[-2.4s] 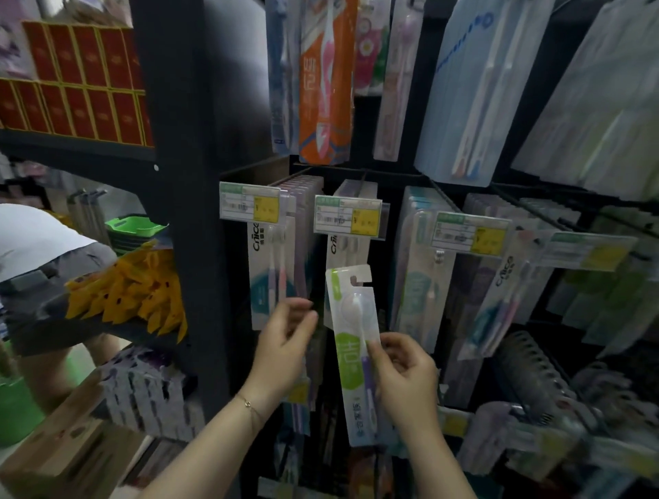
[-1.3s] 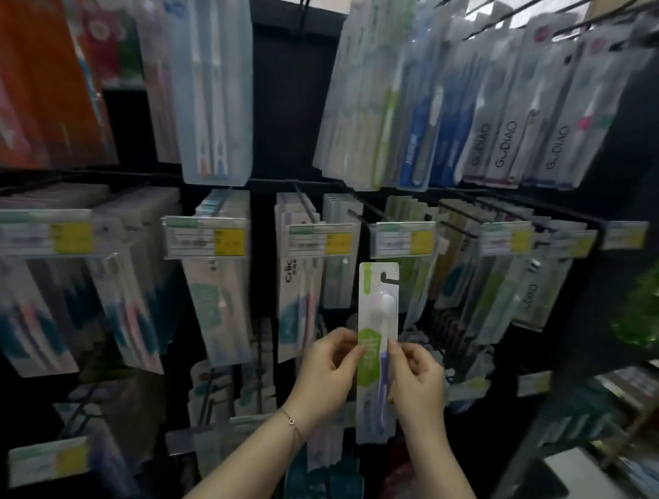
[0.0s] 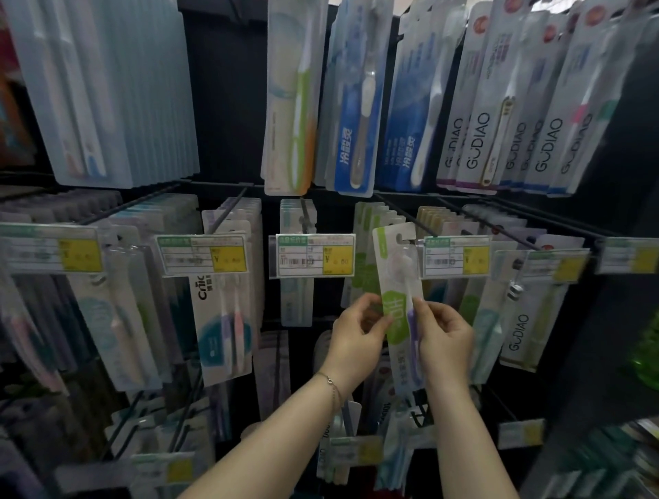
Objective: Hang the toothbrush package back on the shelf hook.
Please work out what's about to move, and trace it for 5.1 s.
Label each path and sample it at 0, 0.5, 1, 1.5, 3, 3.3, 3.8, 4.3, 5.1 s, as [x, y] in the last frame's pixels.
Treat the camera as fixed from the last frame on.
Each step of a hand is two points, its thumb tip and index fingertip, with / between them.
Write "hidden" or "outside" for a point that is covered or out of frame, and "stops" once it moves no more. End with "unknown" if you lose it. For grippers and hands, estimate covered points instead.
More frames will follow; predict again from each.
white and green purple-toothbrush pack: [401, 307] [405, 302] [387, 288] [394, 295] stops
pink twin toothbrush pack: hidden hidden hidden hidden outside outside outside outside [131, 383]
left hand: [395, 312]/[396, 306] [401, 309]/[403, 301] [376, 316]/[374, 307] [282, 365]/[285, 350] outside outside outside outside [99, 415]/[105, 405]
right hand: [418, 296]/[411, 305] [421, 294]/[414, 304] [411, 322]/[410, 322] [305, 347]/[315, 340] outside outside outside outside [159, 402]/[152, 404]

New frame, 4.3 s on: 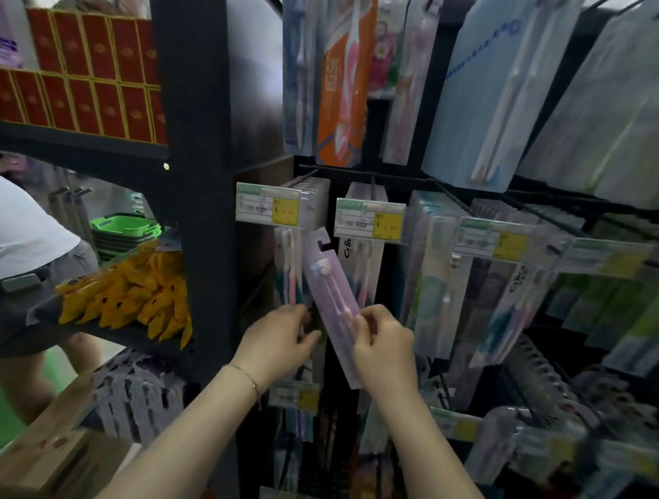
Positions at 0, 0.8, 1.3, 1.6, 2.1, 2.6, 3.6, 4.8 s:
pink twin toothbrush pack: [335, 307] [462, 351] [577, 358] [620, 362] [595, 380] [538, 420] [481, 491] [504, 460]
left hand: [322, 327]/[312, 321] [446, 371]/[445, 364] [562, 376]/[562, 371] [605, 379]/[610, 375] [575, 395]/[583, 391] [517, 439]/[530, 440] outside [492, 467]/[494, 472]
right hand: [360, 315]/[356, 323] [486, 371]/[480, 372] [603, 373]/[594, 381] [641, 376]/[635, 382] [607, 400]/[614, 407] [544, 443]/[542, 442] outside [513, 469]/[510, 471]

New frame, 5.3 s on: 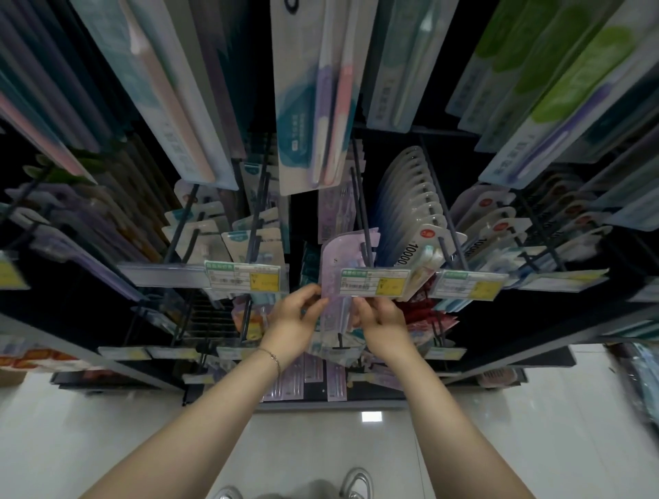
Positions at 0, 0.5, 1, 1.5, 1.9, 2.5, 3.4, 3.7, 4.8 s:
pink twin toothbrush pack: [342, 288] [340, 270] stops
white GUDIAO 10000 twin toothbrush pack: [420, 262] [420, 262] [420, 263] [431, 284] [439, 323] [457, 367] [610, 363] [628, 356] [651, 349]
oval pack with blue and pink toothbrushes: hidden hidden hidden hidden hidden [561, 261] [561, 261] [564, 257] [593, 306]
left hand: [326, 299]/[327, 308] [315, 321]/[314, 313] [406, 290]/[393, 260] [400, 286]/[417, 283] [408, 311]/[425, 315] [428, 350]/[439, 358] [542, 299]/[539, 287] [541, 270]/[525, 258] [564, 292]/[567, 300]
right hand: [358, 297]/[353, 299] [379, 307]/[377, 305] [443, 286]/[440, 262] [439, 293]/[439, 268] [444, 306]/[445, 304] [464, 346]/[458, 342] [599, 344]/[594, 345] [613, 339]/[608, 339] [639, 326]/[627, 323]

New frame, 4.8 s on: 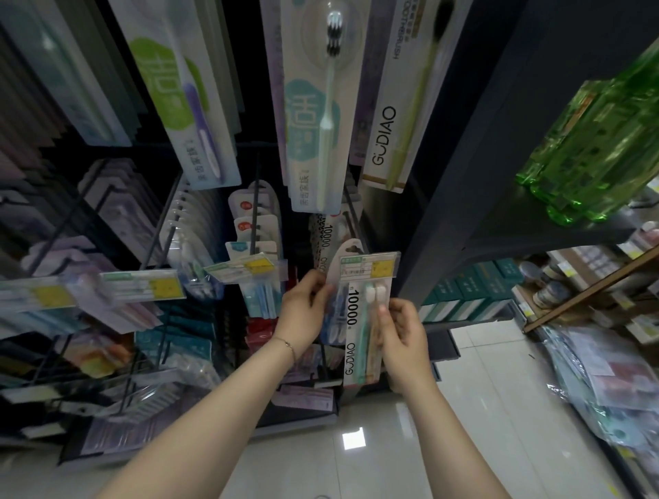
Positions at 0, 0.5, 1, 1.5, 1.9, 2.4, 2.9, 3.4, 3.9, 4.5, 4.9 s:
white GUDIAO 10000 twin toothbrush pack: [366, 327] [384, 333] [370, 332] [354, 308] [358, 307] [360, 321] [370, 327] [362, 318] [339, 268] [341, 251] [341, 251]
oval pack with blue and pink toothbrushes: [338, 293] [341, 315] [319, 336] [281, 345] [269, 348] [269, 350] [266, 352] [268, 353] [248, 350] [215, 347] [186, 348]
left hand: [330, 283]/[331, 290] [331, 294]/[329, 301] [305, 323]/[306, 332] [265, 338]/[270, 343] [253, 343]/[259, 346] [253, 346]/[257, 349] [249, 349]/[256, 350] [251, 349]/[257, 350] [231, 347]/[237, 348] [197, 341]/[202, 346] [164, 328]/[166, 331]
right hand: [378, 306]/[377, 305] [397, 313]/[395, 314] [379, 306]/[378, 306] [367, 291]/[365, 287] [369, 292]/[366, 284] [373, 292]/[367, 291] [387, 293]/[378, 292] [372, 283]/[368, 280] [359, 272]/[349, 271] [313, 287]/[310, 287] [209, 328]/[210, 320]

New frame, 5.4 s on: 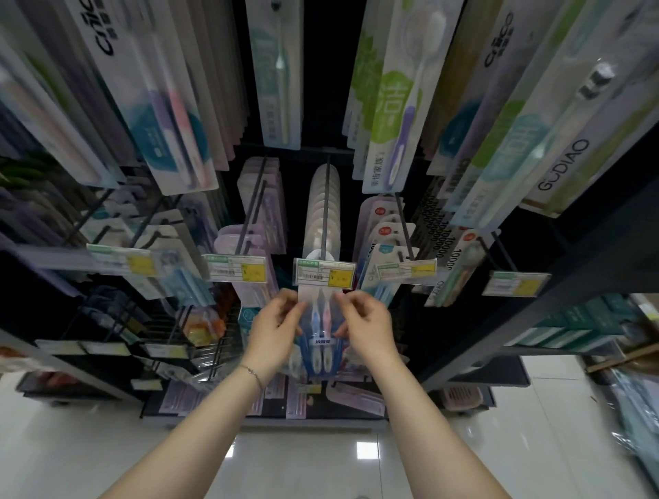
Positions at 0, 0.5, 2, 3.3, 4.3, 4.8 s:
oval pack with blue and pink toothbrushes: [320, 324] [321, 299] [319, 274] stops
teal and white twin toothbrush pack: [384, 278] [384, 278] [384, 319] [241, 360] [165, 301] [171, 286]
left hand: [303, 301]/[305, 306] [302, 283]/[297, 280] [370, 296]/[362, 302] [220, 352]/[225, 355] [138, 288]/[144, 291] [149, 279]/[153, 283]
right hand: [338, 294]/[336, 308] [336, 286]/[329, 289] [406, 295]/[400, 302] [257, 335]/[256, 346] [176, 277]/[173, 281] [191, 284]/[181, 288]

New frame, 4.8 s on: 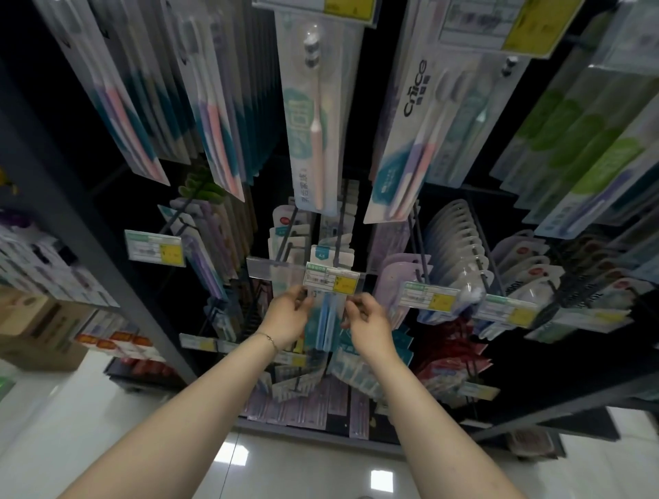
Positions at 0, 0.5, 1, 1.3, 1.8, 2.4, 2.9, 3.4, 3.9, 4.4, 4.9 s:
oval pack with green toothbrushes: [512, 309] [512, 309] [512, 309] [512, 309] [512, 309] [514, 315] [527, 342] [521, 367] [472, 359] [464, 332] [458, 309]
left hand: [311, 293]/[314, 296] [302, 315]/[302, 311] [372, 342]/[367, 335] [427, 343]/[419, 333] [474, 331]/[468, 324] [495, 321]/[487, 316] [506, 339]/[499, 345] [496, 362]/[488, 367] [453, 343]/[448, 348] [447, 336]/[441, 326] [398, 343]/[393, 334]
right hand: [348, 301]/[344, 304] [366, 315]/[364, 311] [433, 349]/[434, 340] [484, 351]/[483, 339] [535, 331]/[532, 328] [537, 319]/[525, 317] [553, 334]/[545, 346] [545, 356]/[543, 373] [497, 339]/[485, 346] [490, 321]/[480, 330] [447, 346]/[447, 350]

